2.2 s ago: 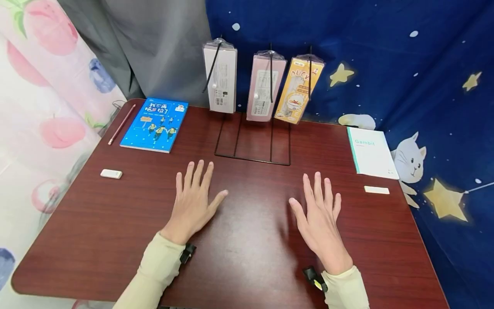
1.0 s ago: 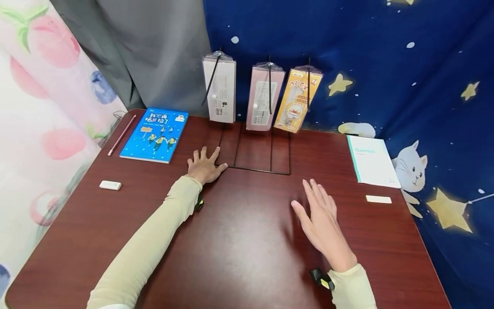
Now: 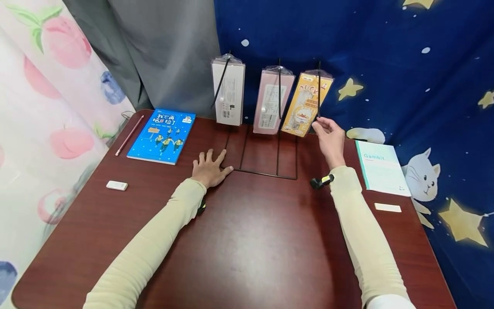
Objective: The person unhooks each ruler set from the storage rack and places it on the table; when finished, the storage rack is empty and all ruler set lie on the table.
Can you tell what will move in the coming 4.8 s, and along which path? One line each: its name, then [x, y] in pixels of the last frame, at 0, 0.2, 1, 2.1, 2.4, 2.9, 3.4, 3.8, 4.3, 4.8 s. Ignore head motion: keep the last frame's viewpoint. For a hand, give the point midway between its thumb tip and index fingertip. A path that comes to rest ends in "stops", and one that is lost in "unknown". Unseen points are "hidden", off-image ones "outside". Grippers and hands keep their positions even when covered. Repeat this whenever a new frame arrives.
yellow duck ruler set: [307, 104] [307, 104] [306, 111] [307, 126] [307, 131] [307, 140] [308, 146] [308, 153] [310, 159] [311, 164]
right hand: [311, 120] [307, 117] [307, 123] [308, 138] [308, 142] [308, 150] [309, 158] [310, 165] [312, 170] [313, 175]

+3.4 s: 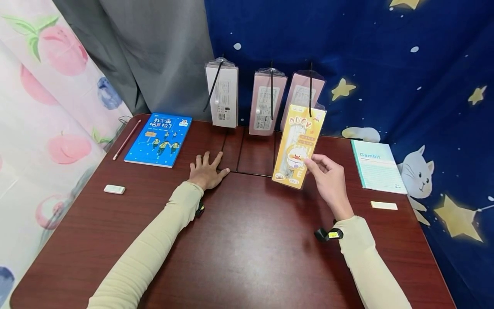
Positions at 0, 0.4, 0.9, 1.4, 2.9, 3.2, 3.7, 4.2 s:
yellow duck ruler set: [299, 146] [299, 153] [301, 158] [301, 162] [352, 213] stops
right hand: [303, 157] [303, 164] [306, 170] [306, 175] [363, 214] [362, 216] stops

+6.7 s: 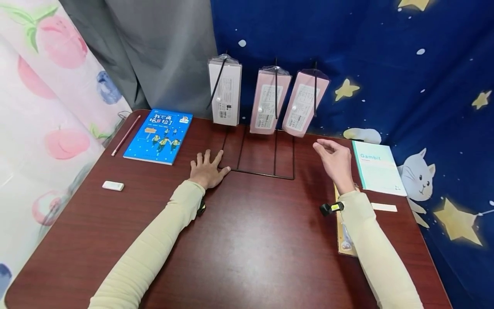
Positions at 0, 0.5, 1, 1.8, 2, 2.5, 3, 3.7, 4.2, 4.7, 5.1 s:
pink ruler set with white label: [305, 104] [305, 104] [305, 104] [305, 105] [306, 106] [306, 111] [306, 116] [305, 122] [305, 127] [305, 135] [304, 140]
right hand: [312, 141] [308, 133] [308, 121] [306, 116] [306, 116] [307, 120] [307, 124] [308, 131] [309, 136] [310, 143] [309, 148]

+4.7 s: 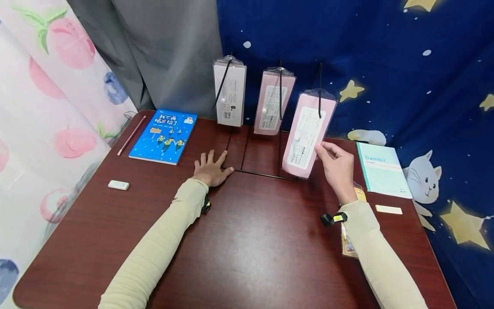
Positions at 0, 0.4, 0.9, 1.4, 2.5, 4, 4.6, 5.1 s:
pink ruler set with white label: [309, 136] [308, 141] [308, 148] [308, 155] [314, 176] [323, 215] stops
right hand: [313, 144] [313, 149] [312, 157] [313, 164] [322, 184] [332, 213] [332, 216] [331, 218]

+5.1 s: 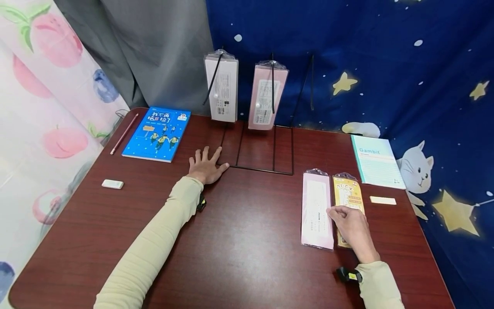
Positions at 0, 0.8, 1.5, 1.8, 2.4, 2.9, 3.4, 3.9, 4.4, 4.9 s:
pink ruler set with white label: [268, 97] [268, 97] [268, 97] [268, 97] [268, 97] [266, 98] [267, 99] [267, 102] [267, 109] [267, 115]
right hand: [326, 211] [316, 180] [281, 139] [277, 125] [274, 106] [272, 105] [271, 109] [272, 111] [272, 116] [273, 122]

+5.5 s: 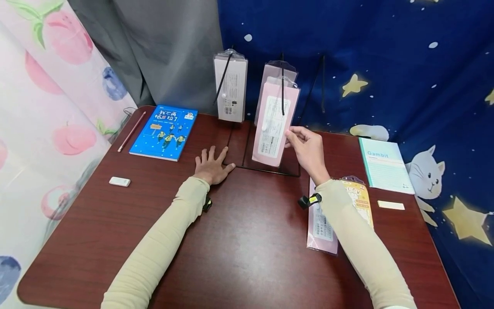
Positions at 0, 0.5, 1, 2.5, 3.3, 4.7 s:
pink ruler set with white label: [275, 124] [275, 130] [275, 137] [276, 160] [285, 175] [287, 215]
right hand: [281, 131] [282, 137] [282, 144] [284, 167] [293, 181] [297, 216]

